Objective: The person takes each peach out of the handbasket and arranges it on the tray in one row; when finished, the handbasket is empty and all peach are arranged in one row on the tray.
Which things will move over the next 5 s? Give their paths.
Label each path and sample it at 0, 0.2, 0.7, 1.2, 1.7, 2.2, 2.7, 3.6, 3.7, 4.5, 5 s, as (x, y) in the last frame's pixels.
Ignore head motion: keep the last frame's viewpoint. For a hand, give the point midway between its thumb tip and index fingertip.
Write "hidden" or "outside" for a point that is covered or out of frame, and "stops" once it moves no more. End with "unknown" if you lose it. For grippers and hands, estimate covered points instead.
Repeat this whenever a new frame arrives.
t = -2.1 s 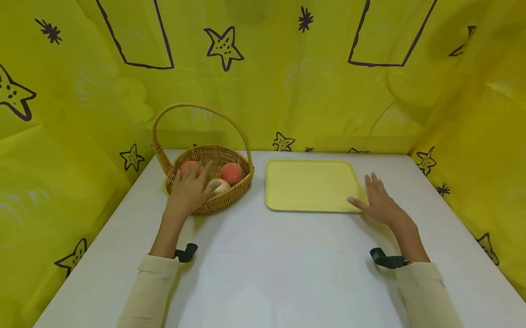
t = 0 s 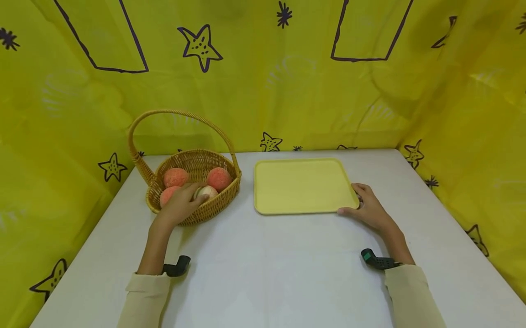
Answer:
pale cream and pink peach: (207, 195) (207, 195) (207, 195) (207, 195) (205, 194) (195, 183) (187, 177) (190, 175) (193, 175) (254, 182) (286, 177)
left hand: (210, 190) (211, 190) (210, 191) (212, 192) (212, 192) (201, 181) (189, 169) (193, 166) (198, 168) (263, 178) (294, 174)

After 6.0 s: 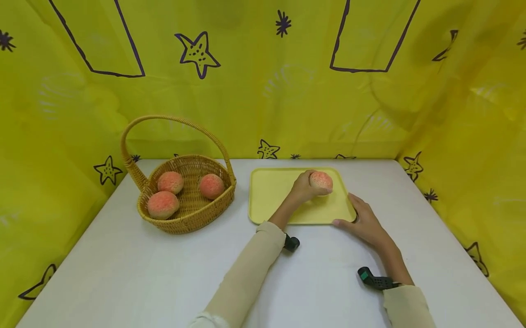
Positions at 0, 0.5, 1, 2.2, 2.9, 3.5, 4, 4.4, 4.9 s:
pale cream and pink peach: (321, 183) (331, 180) (337, 183) stops
left hand: (328, 180) (337, 178) (343, 180) (339, 182) (325, 181) (307, 198) (248, 196) (199, 179) (173, 181)

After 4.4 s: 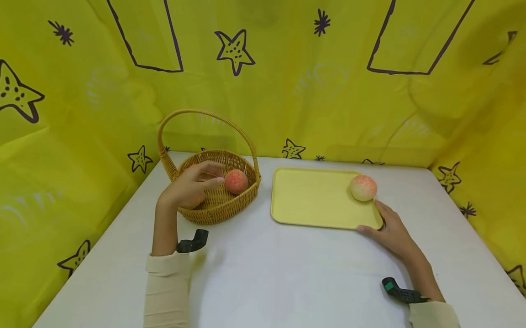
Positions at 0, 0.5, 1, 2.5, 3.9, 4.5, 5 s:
pink peach: (192, 198) (192, 198) (192, 194) (200, 196) (205, 177) (255, 179) (298, 192)
left hand: (228, 174) (202, 174) (205, 187) (211, 190) (214, 177) (265, 180) (306, 193)

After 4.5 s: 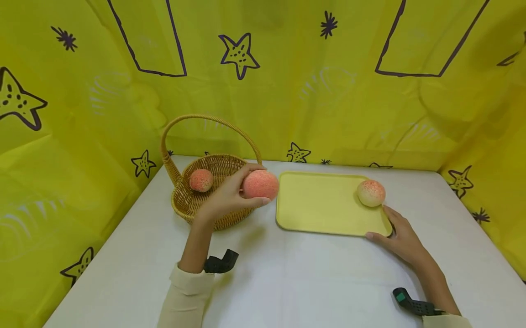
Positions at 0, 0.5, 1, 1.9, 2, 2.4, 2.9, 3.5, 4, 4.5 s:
pink peach: (261, 186) (305, 198) (332, 198) (344, 190) stops
left hand: (271, 187) (312, 198) (340, 199) (351, 190) (351, 189) (351, 189) (350, 191) (349, 191) (347, 191) (340, 193)

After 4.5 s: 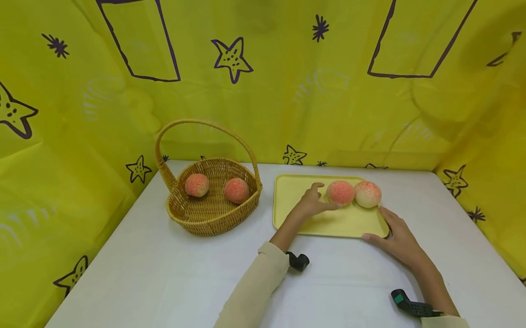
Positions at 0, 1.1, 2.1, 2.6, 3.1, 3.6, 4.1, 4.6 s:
left hand: (336, 195) (307, 199) (237, 178) (241, 183) (241, 185) (241, 187) (242, 187) (237, 185)

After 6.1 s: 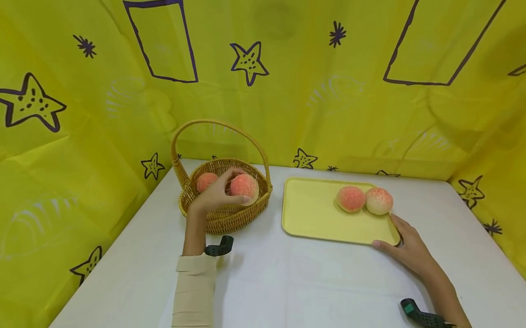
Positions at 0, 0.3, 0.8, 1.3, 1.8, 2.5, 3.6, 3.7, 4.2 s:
pink peach: (244, 190) (255, 194) (277, 202) (299, 204) (312, 201) (326, 198) stops
left hand: (251, 187) (263, 192) (285, 201) (307, 203) (321, 199) (334, 196) (331, 197) (331, 196) (329, 190)

